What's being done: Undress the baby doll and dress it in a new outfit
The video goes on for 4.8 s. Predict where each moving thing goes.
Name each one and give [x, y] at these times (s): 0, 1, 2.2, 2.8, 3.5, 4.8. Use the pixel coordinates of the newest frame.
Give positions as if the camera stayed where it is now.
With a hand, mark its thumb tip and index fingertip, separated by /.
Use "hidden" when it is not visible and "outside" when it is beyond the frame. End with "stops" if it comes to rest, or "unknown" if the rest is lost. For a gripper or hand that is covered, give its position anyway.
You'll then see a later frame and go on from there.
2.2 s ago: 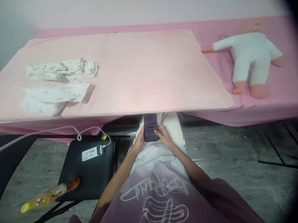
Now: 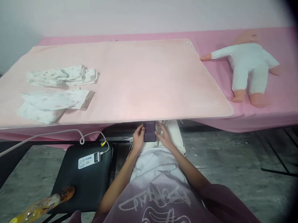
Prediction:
white baby shirt with pink print: [60, 99] [60, 99] [45, 92] [175, 100] [156, 82] [157, 78]
left hand: [145, 127]/[144, 124] [140, 129]/[142, 127] [18, 81]/[12, 83] [169, 104]/[161, 85] [124, 53]/[123, 60] [134, 50]/[133, 56]
right hand: [155, 132]/[156, 122] [158, 134]/[157, 126] [159, 135]/[160, 142] [176, 90]/[160, 100] [180, 55]/[181, 59] [188, 59]/[191, 62]

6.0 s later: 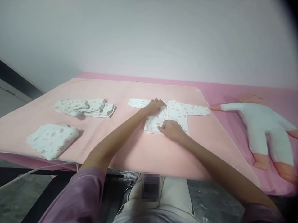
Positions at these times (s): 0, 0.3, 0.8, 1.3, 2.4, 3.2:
left hand: [158, 108]/[166, 107] [161, 105]/[164, 104] [167, 109]/[163, 106] unknown
right hand: [160, 128]/[165, 131] [166, 125]/[171, 128] [164, 126]/[170, 129] [139, 117]/[141, 120] [208, 126]/[210, 126] [166, 195]/[168, 193]

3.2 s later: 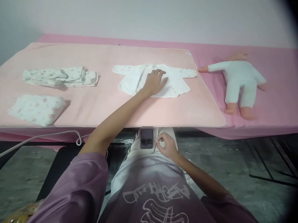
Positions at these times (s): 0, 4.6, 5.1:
baby doll with white cloth body: [241, 76] [205, 46] [165, 72]
left hand: [167, 77]/[166, 73] [170, 51]/[172, 44] unknown

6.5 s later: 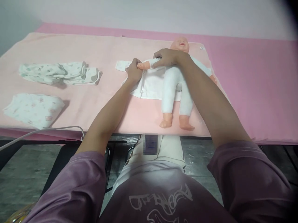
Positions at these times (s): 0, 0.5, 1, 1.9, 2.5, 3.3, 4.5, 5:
white baby shirt with pink print: [153, 84] [152, 84] [151, 83] [159, 84] [158, 84] [175, 87] [173, 78] [174, 78]
baby doll with white cloth body: [179, 73] [178, 73] [180, 73] [165, 69] [162, 71] [160, 68] stops
right hand: [149, 67]/[157, 65] [149, 66]/[156, 64] [150, 65]/[155, 62] [181, 63]/[179, 56] [176, 72]/[176, 73] [178, 77]/[184, 75] [192, 70]/[190, 69] [190, 80]/[195, 70]

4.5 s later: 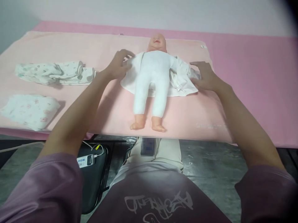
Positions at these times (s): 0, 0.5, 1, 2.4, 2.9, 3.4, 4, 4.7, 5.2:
white baby shirt with pink print: [171, 79] [172, 79] [172, 78] [156, 76] [159, 75] [161, 74] [158, 69] [159, 70] [159, 65]
left hand: [138, 63]/[137, 58] [131, 77]/[121, 71] unknown
right hand: [190, 71]/[189, 70] [188, 81]/[194, 71] [190, 74]/[195, 79] [160, 48]/[163, 57] [191, 68]/[190, 64] [199, 75]/[195, 64] [163, 90]/[166, 85] [178, 93]/[176, 91] [166, 75]/[170, 79]

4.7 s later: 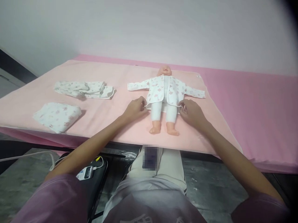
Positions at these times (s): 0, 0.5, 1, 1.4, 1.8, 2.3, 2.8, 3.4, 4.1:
left hand: [148, 110]/[145, 106] [161, 92]/[158, 91] [146, 82]/[140, 82] [154, 82]/[153, 79] [146, 155]/[144, 153] [146, 150]/[146, 151] [150, 138]/[149, 139] [149, 142]/[149, 141] [140, 147]/[141, 145]
right hand: [181, 109]/[179, 107] [171, 95]/[174, 98] [189, 91]/[192, 86] [176, 84]/[181, 79] [159, 160]/[165, 166] [154, 157]/[158, 161] [161, 145]/[159, 153] [160, 156]/[159, 165] [160, 156]/[160, 165]

